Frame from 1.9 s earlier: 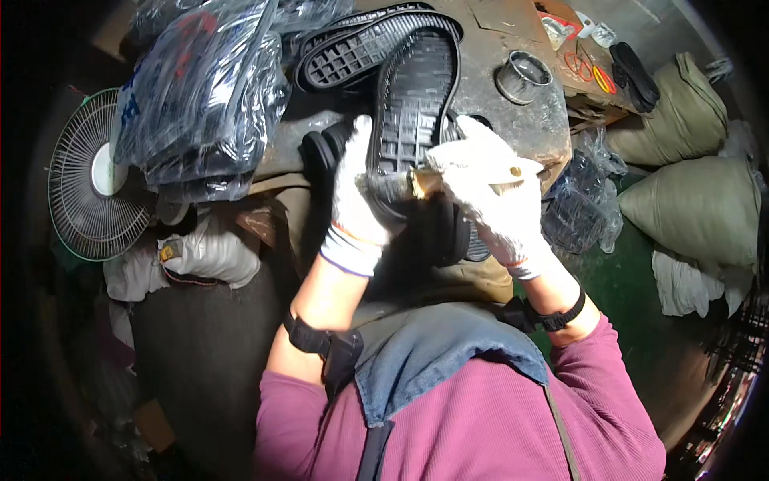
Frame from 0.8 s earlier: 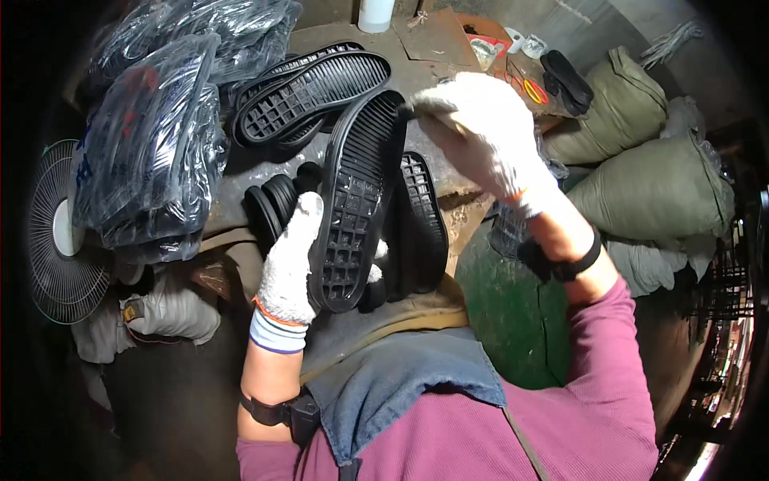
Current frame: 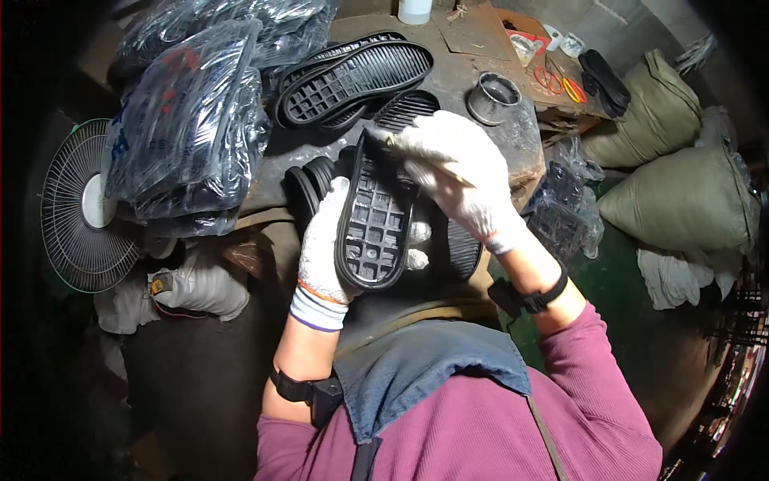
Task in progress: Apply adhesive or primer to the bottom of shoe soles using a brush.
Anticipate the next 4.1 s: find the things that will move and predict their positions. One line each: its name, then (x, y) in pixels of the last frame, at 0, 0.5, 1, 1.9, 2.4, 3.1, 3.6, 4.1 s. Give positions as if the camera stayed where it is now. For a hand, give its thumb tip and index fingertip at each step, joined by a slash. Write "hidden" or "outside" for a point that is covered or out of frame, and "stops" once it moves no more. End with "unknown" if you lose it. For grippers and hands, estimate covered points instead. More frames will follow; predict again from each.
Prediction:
wooden-handled glue brush: (415, 150) (388, 173) (387, 259) (435, 147) (404, 139) (522, 92) (522, 85) (527, 75)
black rubber shoe sole: (382, 192) (376, 191) (324, 159) (323, 279) hidden hidden hidden hidden
black rubber shoe sole: (299, 200) (299, 200) (299, 200) (299, 200) (299, 200) (301, 241) (329, 194) (365, 145)
left hand: (331, 186)/(390, 178) (326, 188)/(377, 169) (256, 166)/(345, 142) (299, 306)/(323, 284) (237, 356)/(234, 342) (297, 269)/(286, 262) (293, 262)/(329, 211) (316, 155)/(385, 145)
right hand: (417, 157)/(405, 132) (395, 190)/(384, 170) (415, 277)/(398, 257) (448, 152)/(436, 136) (417, 139)/(406, 125) (525, 86)/(524, 81) (527, 87)/(519, 77) (532, 88)/(529, 78)

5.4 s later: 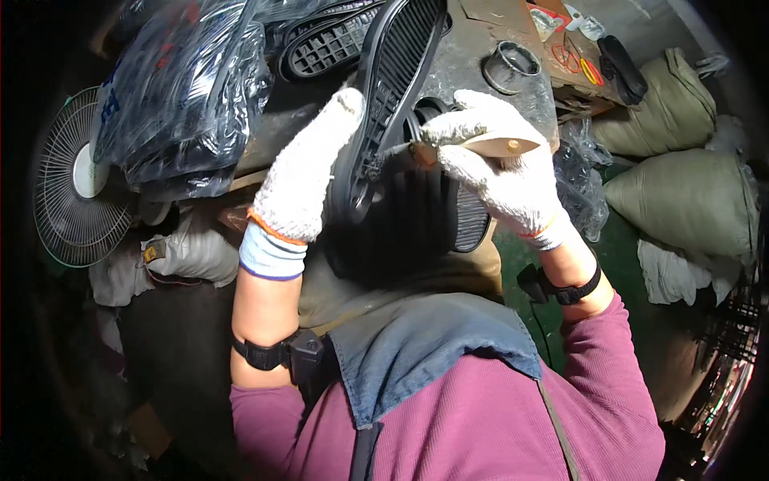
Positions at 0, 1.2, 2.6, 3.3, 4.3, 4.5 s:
wooden-handled glue brush: (447, 150) (475, 69) (403, 203) (464, 87) (554, 59) (544, 58)
black rubber shoe sole: (382, 108) (388, 159) (261, 127) (344, 226) hidden hidden
left hand: (331, 107)/(358, 100) (333, 143)/(409, 147) (193, 159)/(309, 98) (337, 233)/(360, 219) (333, 191)/(357, 169) (319, 186)/(336, 168)
right hand: (443, 157)/(440, 127) (457, 71)/(456, 60) (413, 217)/(400, 190) (461, 93)/(449, 78) (561, 65)/(558, 51) (539, 58)/(538, 52)

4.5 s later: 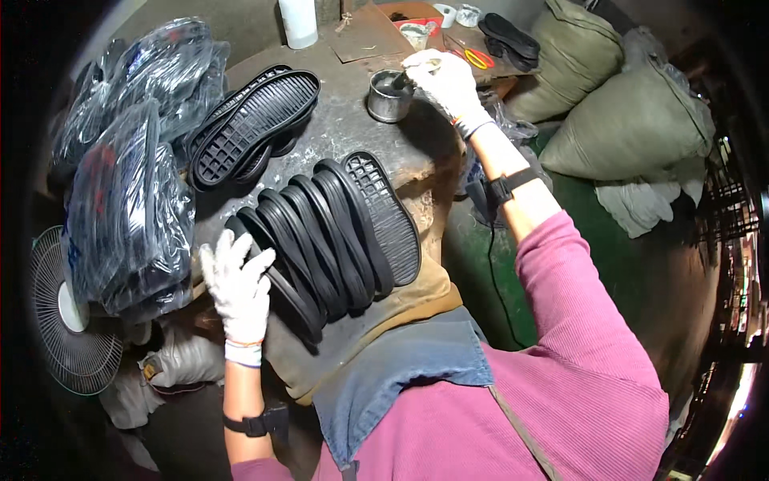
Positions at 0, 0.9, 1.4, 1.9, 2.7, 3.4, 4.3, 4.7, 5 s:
wooden-handled glue brush: (415, 72) (434, 69) (340, 75) (305, 200) (375, 121) (318, 102) (285, 210) (284, 310) (298, 280)
black rubber shoe sole: (272, 283) (230, 179) (291, 185) (280, 210) (302, 216) (287, 226) (274, 236) (231, 232) (197, 264)
left hand: (259, 277)/(266, 257) (204, 203)/(269, 151) (250, 215)/(302, 184) (249, 224)/(292, 189) (265, 226)/(289, 202) (243, 229)/(296, 199) (238, 243)/(277, 205) (214, 245)/(255, 207) (159, 273)/(224, 216)
right hand: (409, 74)/(407, 68) (444, 81)/(444, 74) (356, 74)/(346, 63) (304, 206)/(295, 191) (372, 121)/(370, 114) (303, 116)/(297, 105) (288, 221)/(274, 210) (315, 310)/(287, 304) (310, 300)/(293, 277)

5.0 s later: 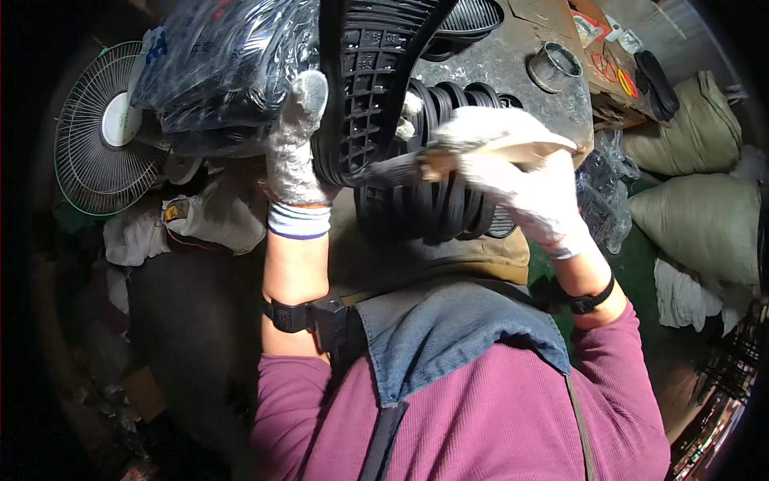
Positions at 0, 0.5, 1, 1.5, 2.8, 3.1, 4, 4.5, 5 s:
wooden-handled glue brush: (451, 160) (526, 93) (535, 63) (593, 46) (538, 36) (504, 49) (525, 94) (545, 45) (537, 17)
black rubber shoe sole: (373, 72) (428, 163) hidden hidden hidden hidden hidden hidden hidden
black rubber shoe sole: hidden hidden (380, 158) (380, 158) (456, 113) (441, 132) (437, 92) (429, 125) (417, 135)
left hand: (285, 73)/(389, 64) (435, 188)/(430, 157) (212, 395)/(202, 360) (376, 186)/(356, 177) (401, 99)/(457, 100) (390, 108)/(456, 123) (386, 93)/(401, 71) (374, 109)/(417, 105) (353, 111)/(432, 130)
right hand: (454, 185)/(444, 155) (522, 100)/(516, 83) (518, 67)/(505, 48) (603, 56)/(595, 39) (549, 44)/(542, 31) (521, 51)/(509, 36) (517, 97)/(512, 79) (525, 45)/(528, 32) (516, 19)/(519, 6)

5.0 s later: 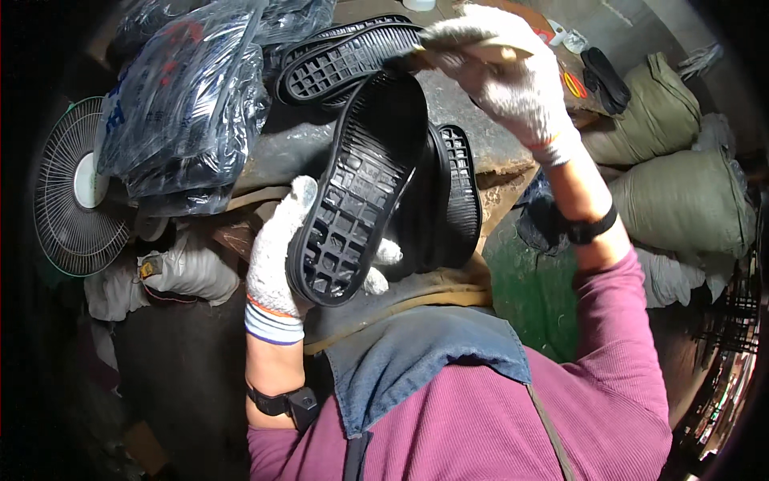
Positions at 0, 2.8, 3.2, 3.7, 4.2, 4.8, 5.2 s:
wooden-handled glue brush: (457, 53) hidden (419, 70) (395, 99) (324, 235) (349, 205) (421, 120)
black rubber shoe sole: (361, 186) (421, 154) (345, 196) (350, 197) (324, 139) (272, 142) (361, 178)
left hand: (294, 177)/(370, 183) (361, 199)/(374, 189) (279, 209)/(361, 208) (292, 195)/(372, 194) (297, 206)/(325, 157) (196, 194)/(270, 137) (334, 238)/(338, 226)
right hand: (435, 60)/(437, 45) (460, 86)/(450, 69) (419, 76)/(416, 62) (388, 119)/(379, 103) (360, 249)/(339, 230) (346, 222)/(335, 193) (415, 120)/(408, 109)

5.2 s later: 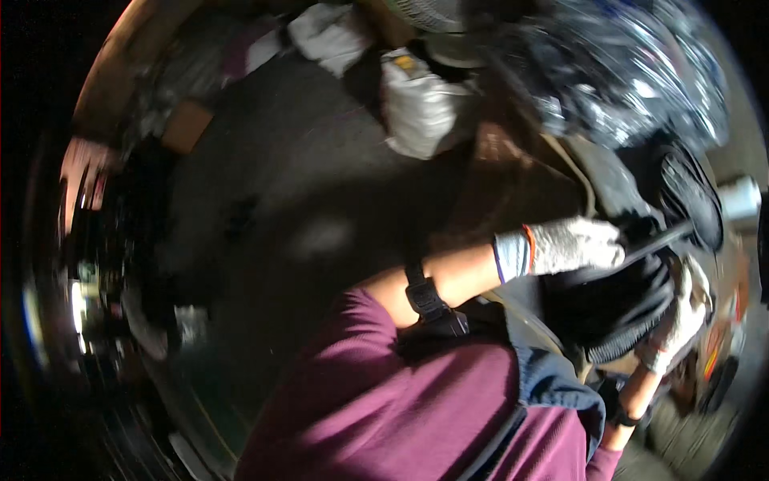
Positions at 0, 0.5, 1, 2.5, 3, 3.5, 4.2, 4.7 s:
wooden-handled glue brush: (685, 274) hidden hidden (716, 354) (721, 358) (717, 355) (723, 364) (726, 347)
black rubber shoe sole: hidden hidden hidden hidden hidden (690, 243) (700, 256) (666, 227)
left hand: (606, 260)/(608, 256) (277, 198)/(302, 174) (613, 268)/(621, 253) (615, 248)/(620, 249) unknown
right hand: (685, 271)/(686, 260) (704, 288)/(704, 273) (706, 359)/(704, 349) (719, 358)/(715, 356) (723, 366)/(721, 360) (719, 366)/(716, 360) (722, 377)/(721, 374) (720, 371)/(724, 377)

